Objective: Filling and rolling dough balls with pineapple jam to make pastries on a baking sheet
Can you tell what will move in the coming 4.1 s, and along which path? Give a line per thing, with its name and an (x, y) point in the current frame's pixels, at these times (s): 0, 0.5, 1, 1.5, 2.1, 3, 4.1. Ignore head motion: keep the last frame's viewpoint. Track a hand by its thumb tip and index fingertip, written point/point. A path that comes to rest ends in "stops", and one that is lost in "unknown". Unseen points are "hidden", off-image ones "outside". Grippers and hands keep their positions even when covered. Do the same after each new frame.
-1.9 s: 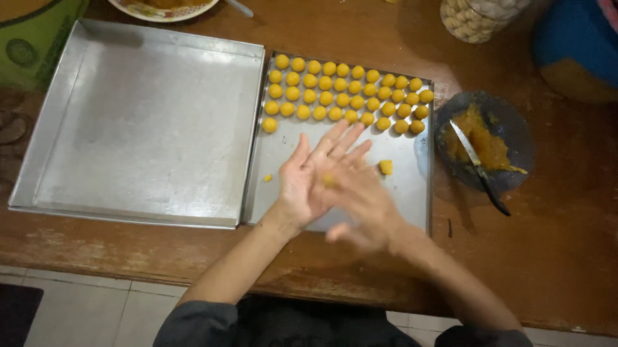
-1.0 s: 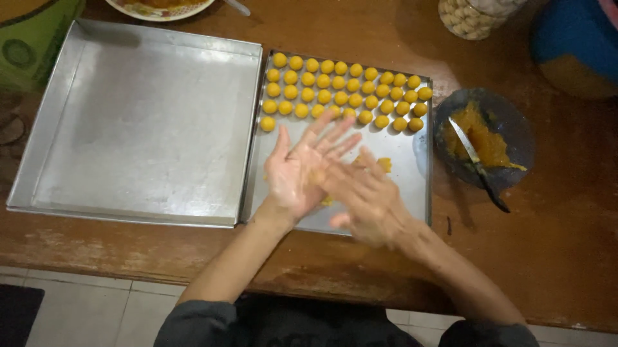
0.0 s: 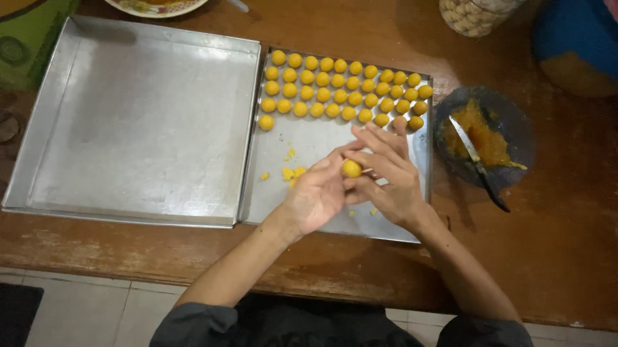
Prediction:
yellow dough ball: (351, 169) (357, 173) hidden hidden (323, 181) hidden (342, 182)
left hand: (339, 158)/(363, 145) (353, 155)/(375, 168) (295, 129)/(343, 119) (296, 131)/(345, 120) (301, 134)/(348, 122) (308, 140)/(355, 131) (316, 136)/(359, 130)
right hand: (340, 184)/(347, 152) (338, 195)/(349, 155) (321, 234)/(306, 178) (321, 248)/(304, 200) (339, 215)/(323, 172) (322, 229)/(321, 188) (338, 194)/(339, 163)

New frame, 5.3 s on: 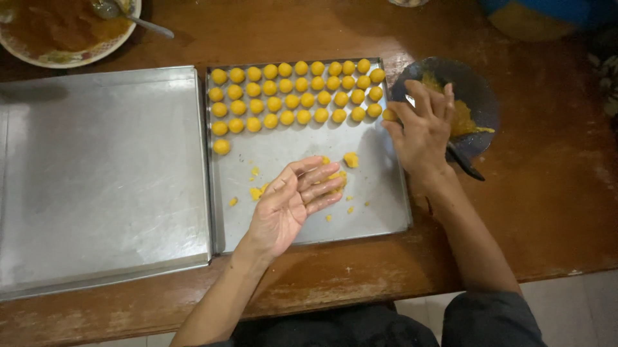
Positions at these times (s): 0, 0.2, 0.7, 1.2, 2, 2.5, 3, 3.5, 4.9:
yellow dough ball: (390, 115) (383, 114) (381, 122) (385, 126) stops
lump of yellow dough: (351, 160) (351, 160) (351, 160) (351, 160) (335, 156) (334, 165) (332, 175) (307, 180) (327, 185)
left hand: (292, 176)/(319, 160) (292, 175)/(319, 159) (292, 174)/(317, 159) (294, 175)/(317, 160) (274, 164)/(290, 142) (311, 164)/(314, 134) (323, 173)/(338, 155) (304, 170)/(313, 154) (323, 179)/(331, 154)
right hand: (380, 123)/(391, 107) (372, 121)/(383, 106) (370, 132)/(384, 111) (391, 123)/(386, 115) (336, 158)/(331, 155) (334, 169)/(329, 163) (336, 180)/(336, 170) (333, 188)/(335, 174) (329, 197)/(324, 168)

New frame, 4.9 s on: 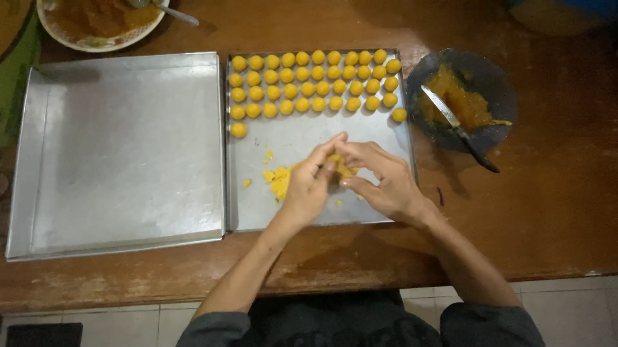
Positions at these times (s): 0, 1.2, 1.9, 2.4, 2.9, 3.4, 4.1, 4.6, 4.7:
lump of yellow dough: (338, 166) (348, 164) (351, 161) (349, 161) (348, 162) (355, 166) (350, 162) (356, 158) (356, 158)
black-handled knife: (460, 129) (460, 129) (460, 129) (460, 129) (460, 129) (460, 129) (457, 127) (481, 130) (482, 134)
left hand: (334, 160)/(343, 137) (342, 167)/(355, 140) (343, 162)/(348, 135) (338, 161)/(350, 138) (346, 167)/(345, 139) (350, 171)/(356, 144) (345, 162)/(360, 157) (347, 179)/(356, 150) (350, 176)/(355, 153)
right hand: (340, 177)/(335, 147) (350, 159)/(346, 160) (351, 157)/(348, 146) (355, 161)/(349, 151) (349, 158)/(338, 155) (360, 160)/(355, 165) (456, 139)/(459, 121) (500, 150)/(488, 135) (506, 148)/(489, 137)

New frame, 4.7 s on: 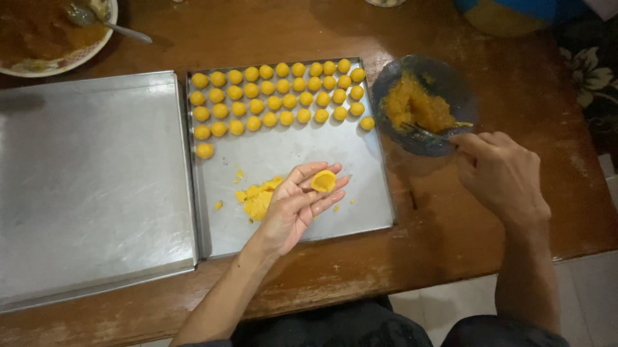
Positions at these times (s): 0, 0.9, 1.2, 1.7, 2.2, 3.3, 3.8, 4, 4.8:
lump of yellow dough: (323, 180) (326, 181) (327, 180) (331, 180) (326, 178) (304, 171) (193, 195) (133, 211) (112, 190)
black-handled knife: (446, 140) (442, 138) (448, 141) (439, 149) (404, 162) (399, 120) (378, 107) stops
left hand: (322, 193)/(325, 169) (322, 189)/(330, 172) (322, 189)/(330, 171) (326, 191)/(332, 172) (318, 185)/(327, 164) (299, 179)/(301, 158) (190, 210)/(186, 188) (132, 224)/(127, 204) (117, 206)/(99, 183)
right hand: (469, 152)/(453, 141) (456, 139)/(438, 134) (470, 148)/(453, 141) (452, 154)/(442, 145) (425, 167)/(410, 161) (408, 136)/(402, 125) (282, 196)/(255, 177) (274, 185)/(252, 172) (258, 188)/(244, 190)

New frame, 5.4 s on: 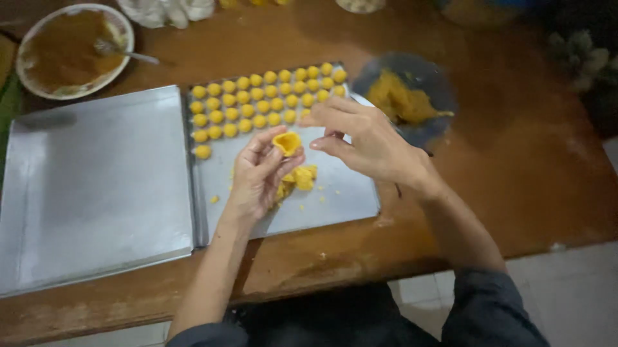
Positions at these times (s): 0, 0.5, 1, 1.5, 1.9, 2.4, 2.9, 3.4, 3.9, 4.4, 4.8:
lump of yellow dough: (287, 144) (315, 156) (323, 156) (325, 164) (326, 167) (329, 168) (330, 173) (327, 172) (330, 169) stops
left hand: (279, 149)/(279, 129) (308, 159)/(306, 139) (321, 162)/(321, 138) (323, 162)/(327, 146) (322, 162)/(331, 151) (326, 168)/(331, 155) (328, 171)/(338, 159) (330, 173)/(338, 159) (329, 172)/(339, 155) (330, 167)/(340, 149) (320, 159)/(336, 148)
right hand: (310, 142)/(303, 126) (322, 162)/(315, 144) (333, 159)/(327, 154) (332, 165)/(326, 158) (329, 173)/(322, 149) (331, 174)/(322, 148) (331, 179)/(324, 164) (332, 179)/(327, 167) (328, 181)/(319, 155) (327, 174)/(324, 154) (329, 173)/(326, 155)

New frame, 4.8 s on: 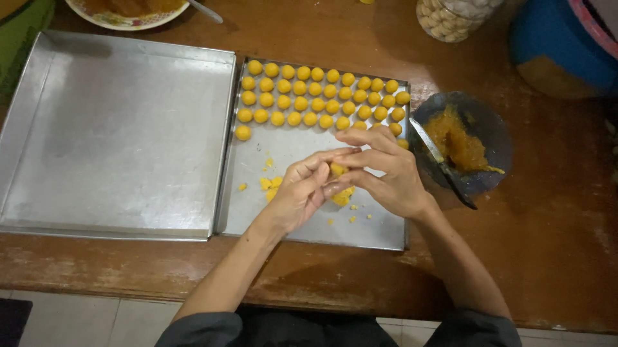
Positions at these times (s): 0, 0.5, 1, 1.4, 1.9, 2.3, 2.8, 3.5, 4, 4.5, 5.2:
lump of yellow dough: (338, 169) (338, 169) (338, 170) (335, 168) (303, 165) hidden hidden (285, 180) (323, 166) stops
left hand: (330, 162)/(347, 152) (334, 166)/(346, 150) (336, 169)/(344, 157) (326, 160)/(341, 150) (263, 123)/(309, 95) (246, 105)/(302, 80) (259, 118)/(321, 108) (253, 122)/(302, 102) (318, 159)/(333, 150) (313, 161)/(337, 160) (312, 157)/(334, 157)
right hand: (339, 178)/(336, 160) (344, 175)/(340, 163) (339, 188)/(335, 155) (332, 181)/(328, 151) (300, 229)/(293, 184) (288, 242)/(276, 182) (288, 210)/(285, 164) (315, 229)/(287, 185) (314, 178)/(317, 149) (317, 182)/(321, 153) (320, 180)/(320, 147)

